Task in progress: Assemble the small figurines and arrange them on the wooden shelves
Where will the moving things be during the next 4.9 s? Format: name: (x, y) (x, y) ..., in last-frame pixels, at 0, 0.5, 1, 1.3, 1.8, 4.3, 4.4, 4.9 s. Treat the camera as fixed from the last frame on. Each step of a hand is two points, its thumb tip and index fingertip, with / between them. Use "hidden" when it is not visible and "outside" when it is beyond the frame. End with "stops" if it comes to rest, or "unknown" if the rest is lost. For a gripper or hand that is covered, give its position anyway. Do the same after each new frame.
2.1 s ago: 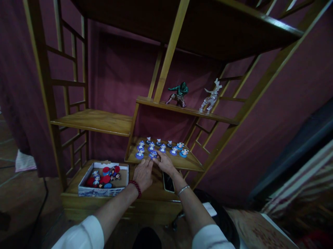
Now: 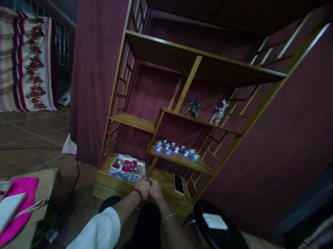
left hand: (148, 187)/(150, 184) (140, 187)/(143, 182) (134, 174)/(137, 173) (130, 168)/(131, 166) (128, 172)/(128, 170) (122, 165)/(123, 165) stops
right hand: (148, 182)/(144, 183) (139, 180)/(136, 181) (136, 171)/(131, 171) (134, 168)/(132, 164) (131, 171)/(128, 172) (129, 167)/(129, 167) stops

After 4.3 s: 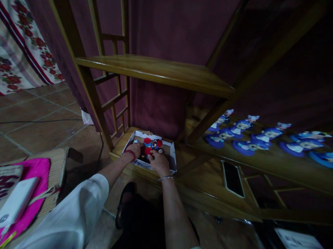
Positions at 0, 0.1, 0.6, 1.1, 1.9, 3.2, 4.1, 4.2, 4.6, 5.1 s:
small blue-and-white figurine: hidden hidden hidden hidden hidden (149, 150) (155, 153) (155, 154) (154, 153) (157, 154)
right hand: (149, 156)/(150, 154) (150, 155)/(151, 154) (150, 155)/(151, 153) (151, 156)/(151, 154) (152, 155)/(151, 154) (150, 153)/(151, 146) (155, 154)/(154, 149) (155, 154)/(154, 150) stops

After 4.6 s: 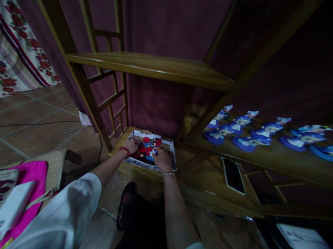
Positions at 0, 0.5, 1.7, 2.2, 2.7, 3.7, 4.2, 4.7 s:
left hand: (137, 145)/(140, 145) (144, 154)/(146, 150) unknown

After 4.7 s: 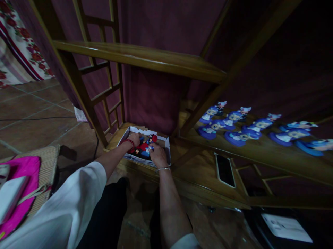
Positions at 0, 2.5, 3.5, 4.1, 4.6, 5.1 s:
small blue-and-white figurine: (150, 148) (156, 149) (158, 149) stops
right hand: (151, 149)/(149, 145) (156, 150)/(155, 146) stops

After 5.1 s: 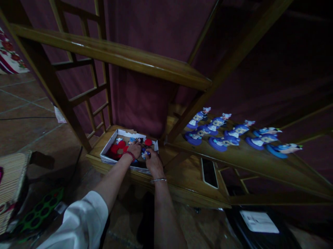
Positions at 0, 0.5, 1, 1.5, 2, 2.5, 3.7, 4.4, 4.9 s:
small blue-and-white figurine: (147, 154) (148, 155) (147, 153) (149, 149) (147, 145) (147, 145) (163, 238) hidden hidden
round purple figurine base: hidden hidden (143, 147) (139, 142) (140, 144) (140, 144) (145, 235) hidden hidden
left hand: (140, 151)/(144, 148) (142, 152)/(145, 149) (139, 148)/(141, 147) (138, 142)/(142, 140) (142, 144)/(143, 142) (140, 144)/(141, 141) (144, 223)/(146, 225) unknown
right hand: (146, 155)/(145, 151) (148, 155)/(147, 150) (149, 154)/(147, 149) (150, 150)/(150, 142) (148, 147)/(149, 141) (148, 148)/(148, 142) (158, 246)/(154, 222) unknown

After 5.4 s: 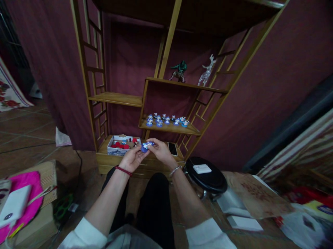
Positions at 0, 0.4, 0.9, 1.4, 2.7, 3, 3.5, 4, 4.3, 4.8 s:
small blue-and-white figurine: (148, 145) (145, 142) (146, 139) (147, 138) (144, 136) stops
round purple figurine base: (144, 149) (141, 146) (143, 143) stops
left hand: (142, 145)/(143, 145) (139, 143)/(142, 143) (141, 141)/(143, 140) (142, 140)/(144, 139) (139, 139)/(144, 141) (138, 139)/(143, 140) (139, 139)/(142, 141) stops
right hand: (149, 146)/(146, 142) (146, 144)/(142, 140) (147, 141)/(143, 138) (148, 140)/(145, 136) (144, 138)/(141, 137) stops

